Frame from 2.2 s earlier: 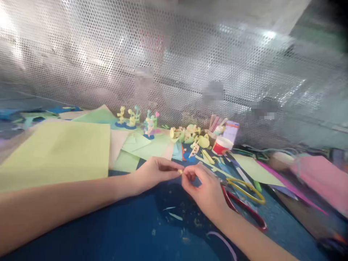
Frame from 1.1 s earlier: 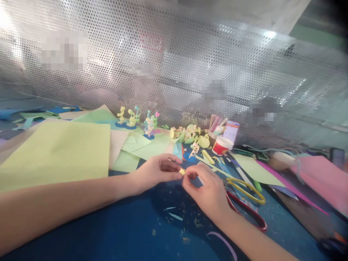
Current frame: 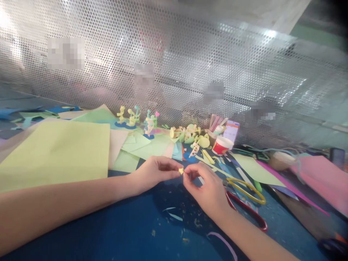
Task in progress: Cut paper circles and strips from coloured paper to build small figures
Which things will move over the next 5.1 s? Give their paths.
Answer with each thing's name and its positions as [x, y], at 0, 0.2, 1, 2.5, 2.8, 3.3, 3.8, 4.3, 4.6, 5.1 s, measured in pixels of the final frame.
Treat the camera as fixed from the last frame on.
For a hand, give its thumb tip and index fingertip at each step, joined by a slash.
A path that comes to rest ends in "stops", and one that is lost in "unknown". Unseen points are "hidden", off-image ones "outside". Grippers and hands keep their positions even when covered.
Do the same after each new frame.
left hand: [181, 175]/[183, 169] [183, 177]/[185, 174] [181, 170]/[183, 167] [180, 175]/[181, 169] [182, 181]/[185, 178] [182, 174]/[183, 169] [180, 173]/[180, 165] [182, 176]/[182, 169] [182, 176]/[181, 170] [183, 173]/[187, 169]
right hand: [188, 173]/[186, 175] [190, 176]/[187, 180] [187, 172]/[185, 171] [187, 174]/[185, 174] [189, 178]/[187, 182] [187, 174]/[185, 174] [187, 173]/[184, 172] [188, 175]/[185, 179] [188, 174]/[184, 177] [188, 173]/[185, 174]

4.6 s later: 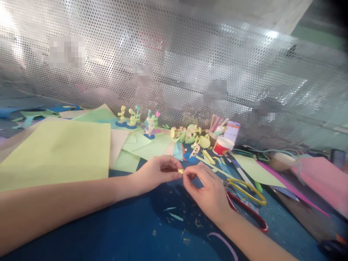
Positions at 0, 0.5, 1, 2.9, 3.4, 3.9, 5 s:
small yellow paper star: [181, 171] [181, 170] [179, 167] [204, 193] stops
peach paper figure on a round blue base: [195, 150] [195, 150] [195, 150] [197, 148] [203, 149] [201, 160] [196, 165]
dark blue glue gun: [336, 249] [336, 249] [336, 249] hidden hidden outside [274, 187]
left hand: [183, 176]/[182, 171] [184, 173]/[188, 170] [181, 172]/[181, 166] [204, 144]/[200, 144] [207, 141]/[204, 142] [203, 149]/[201, 152] [199, 152]/[199, 152]
right hand: [189, 174]/[185, 178] [189, 174]/[186, 174] [186, 170]/[184, 165] [303, 204]/[319, 211] unknown

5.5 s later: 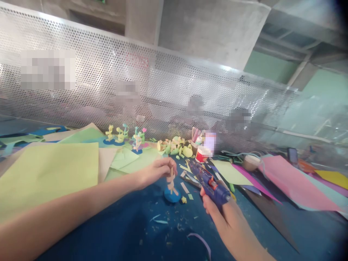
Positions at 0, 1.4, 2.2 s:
peach paper figure on a round blue base: [172, 185] [164, 174] [160, 173]
dark blue glue gun: [211, 186] [211, 186] [201, 188]
left hand: [171, 172]/[176, 173] [172, 160]/[167, 161] [168, 164]/[168, 160]
right hand: [206, 198]/[200, 191] [205, 197]/[201, 195] [197, 198]/[192, 196]

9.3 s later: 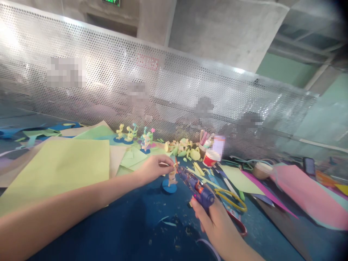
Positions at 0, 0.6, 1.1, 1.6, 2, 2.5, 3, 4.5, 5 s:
small yellow paper star: hidden [193, 203] [193, 203] [193, 203] [193, 203] [189, 188] [180, 169] [176, 161] [177, 164]
dark blue glue gun: hidden [263, 202] [309, 241] [297, 239] [291, 239] stops

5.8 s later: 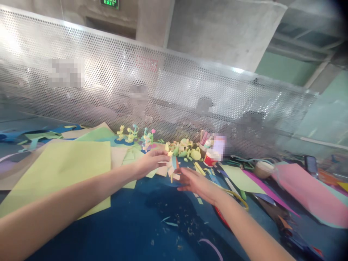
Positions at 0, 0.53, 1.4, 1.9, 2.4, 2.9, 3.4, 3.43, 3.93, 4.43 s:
small yellow paper star: [170, 154] [173, 147] [142, 138] hidden hidden hidden hidden hidden hidden hidden
peach paper figure on a round blue base: [172, 170] [177, 162] [144, 146] [130, 142] [119, 139] stops
left hand: [172, 158]/[171, 159] [168, 152]/[172, 150] [142, 150]/[141, 149] unknown
right hand: [182, 168]/[175, 172] [179, 174]/[180, 170] [185, 169]/[184, 169] [185, 171]/[183, 171] [182, 174]/[180, 175] [182, 175]/[180, 176] [179, 186]/[175, 182] [179, 186]/[175, 183] [181, 190]/[181, 188] [243, 175]/[243, 174]

